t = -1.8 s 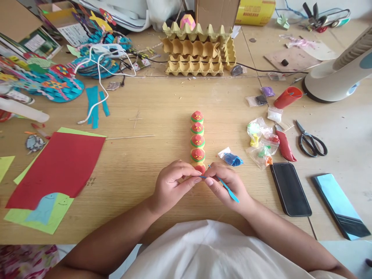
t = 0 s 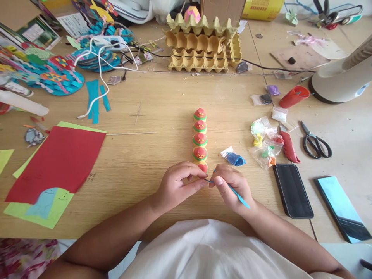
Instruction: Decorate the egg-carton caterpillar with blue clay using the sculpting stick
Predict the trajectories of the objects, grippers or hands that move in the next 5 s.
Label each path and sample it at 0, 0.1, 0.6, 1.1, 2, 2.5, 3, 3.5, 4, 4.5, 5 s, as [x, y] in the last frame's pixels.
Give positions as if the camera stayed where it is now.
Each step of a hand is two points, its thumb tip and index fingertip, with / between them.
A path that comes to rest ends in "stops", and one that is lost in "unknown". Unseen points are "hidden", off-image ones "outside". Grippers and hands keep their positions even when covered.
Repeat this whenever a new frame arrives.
blue sculpting stick: [235, 192] [235, 192] [234, 189] [233, 187] [232, 187] [233, 186] [235, 181] [234, 183] [234, 182] [235, 180] [233, 178]
thin strip of blue clay: [208, 181] [208, 181] [208, 180] [206, 178] [206, 178] [204, 179] [207, 174] [206, 175] [206, 176] [207, 173] [203, 169]
left hand: [207, 181]/[207, 179] [207, 181]/[207, 179] [206, 181]/[207, 180] [203, 177]/[206, 177] [203, 177]/[207, 177] [209, 187]/[208, 168] [205, 178]/[204, 177] [203, 176]/[204, 178] [204, 179]/[201, 178] [202, 175]/[203, 174] [199, 167]/[199, 168]
right hand: [215, 178]/[212, 191] [215, 177]/[213, 190] [215, 176]/[212, 187] [210, 176]/[211, 184] [208, 179]/[207, 183] [208, 176]/[207, 179] [212, 172]/[211, 177] [211, 173]/[208, 178] [214, 171]/[211, 179] [213, 170]/[213, 179] [210, 170]/[211, 174]

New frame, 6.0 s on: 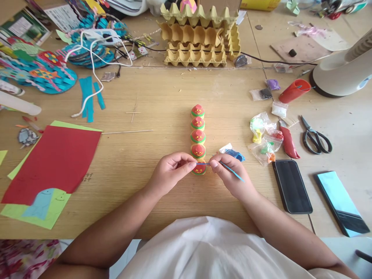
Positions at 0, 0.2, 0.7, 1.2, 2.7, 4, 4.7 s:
blue sculpting stick: [228, 168] [227, 168] [224, 175] [219, 174] [227, 173] [222, 177] [221, 177]
left hand: [196, 163]/[196, 165] [197, 162]/[196, 164] [195, 166]/[196, 169] [191, 165]/[192, 168] [187, 161]/[188, 170] [192, 164]/[196, 165] [193, 164]/[196, 165]
right hand: [209, 161]/[212, 171] [209, 160]/[212, 172] [203, 165]/[206, 173] [203, 164]/[205, 171] [209, 162]/[212, 171] [205, 165]/[202, 167] [206, 165]/[203, 167]

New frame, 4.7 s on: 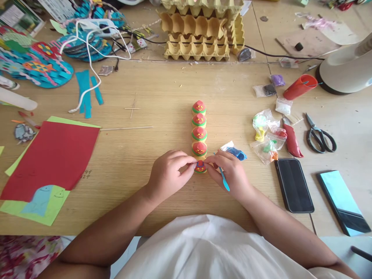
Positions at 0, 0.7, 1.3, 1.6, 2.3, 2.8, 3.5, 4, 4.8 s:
blue sculpting stick: [223, 176] [221, 177] [226, 175] [226, 174] [225, 173] [224, 177] [221, 183] [223, 182] [224, 165]
left hand: [194, 162]/[196, 163] [194, 161]/[196, 163] [190, 166]/[193, 171] [191, 165]/[195, 169] [191, 164]/[196, 167] [189, 165]/[197, 162] [191, 166]/[200, 162] [191, 167]/[201, 160] [192, 164]/[195, 162]

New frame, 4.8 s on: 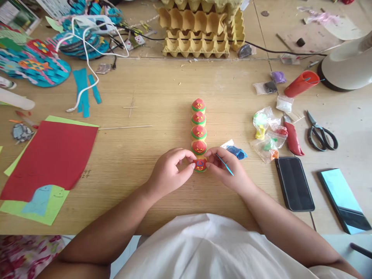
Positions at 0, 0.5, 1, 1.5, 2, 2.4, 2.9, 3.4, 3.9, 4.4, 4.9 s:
blue sculpting stick: [224, 164] [233, 160] [229, 156] [223, 154] [219, 156] [218, 156] [219, 154] [219, 154] [218, 155] [216, 164] [216, 162]
left hand: [192, 163]/[194, 161] [195, 167]/[200, 154] [199, 170]/[201, 153] [199, 170]/[202, 155] [199, 170]/[203, 156] [199, 170]/[203, 156] [199, 170]/[203, 156] [200, 171]/[203, 156] [195, 163]/[200, 154] [196, 167]/[204, 158] [196, 166]/[204, 157]
right hand: [205, 164]/[205, 158] [216, 154]/[215, 154] [213, 154]/[214, 157] [208, 159]/[214, 160] [206, 158]/[211, 161] [206, 159]/[211, 161] [206, 157]/[210, 160] [205, 158]/[210, 159] [205, 157]/[211, 160] [198, 165]/[203, 168] [199, 163]/[205, 168]

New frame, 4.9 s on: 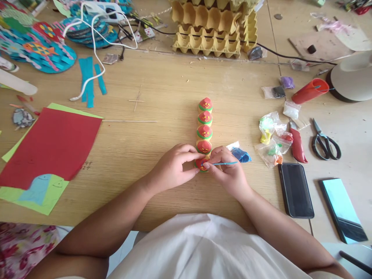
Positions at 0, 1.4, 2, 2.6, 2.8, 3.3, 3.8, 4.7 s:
blue sculpting stick: [221, 164] [223, 157] [228, 154] [236, 153] [236, 154] [231, 156] [221, 156] [225, 156]
left hand: [200, 166]/[209, 158] [198, 167]/[207, 157] [203, 160]/[205, 158] [202, 169]/[209, 162] [204, 177]/[211, 165] [195, 158]/[204, 158] stops
right hand: [204, 163]/[209, 169] [207, 157]/[212, 161] [214, 153]/[219, 156] [221, 151]/[225, 156] [221, 152]/[225, 157] [214, 157]/[218, 160] [206, 158]/[210, 161] [208, 157]/[212, 160]

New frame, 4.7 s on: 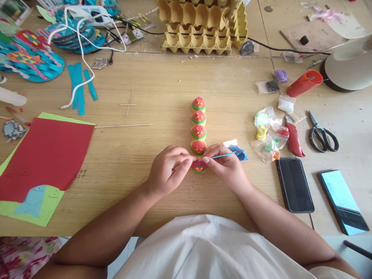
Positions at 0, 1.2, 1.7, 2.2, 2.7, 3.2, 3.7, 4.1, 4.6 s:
blue sculpting stick: [220, 156] [220, 156] [221, 155] [221, 155] [240, 150] [285, 150] [244, 156] [245, 153] [242, 166]
small bag of blue clay: [236, 150] [236, 150] [236, 150] [236, 150] [236, 150] [236, 150] [235, 149] [239, 140] [221, 151]
left hand: [190, 159]/[200, 160] [190, 160]/[200, 159] [190, 160]/[199, 159] [190, 159]/[200, 159] [199, 171]/[201, 158] [198, 163]/[200, 153] [177, 143]/[178, 138] [178, 143]/[180, 140] [184, 152]/[187, 149]
right hand: [203, 158]/[207, 161] [203, 159]/[208, 161] [203, 158]/[207, 161] [204, 158]/[209, 160] [224, 147]/[225, 152] [273, 129]/[256, 132] [231, 150]/[243, 149] [236, 143]/[240, 143] [221, 159]/[229, 160]

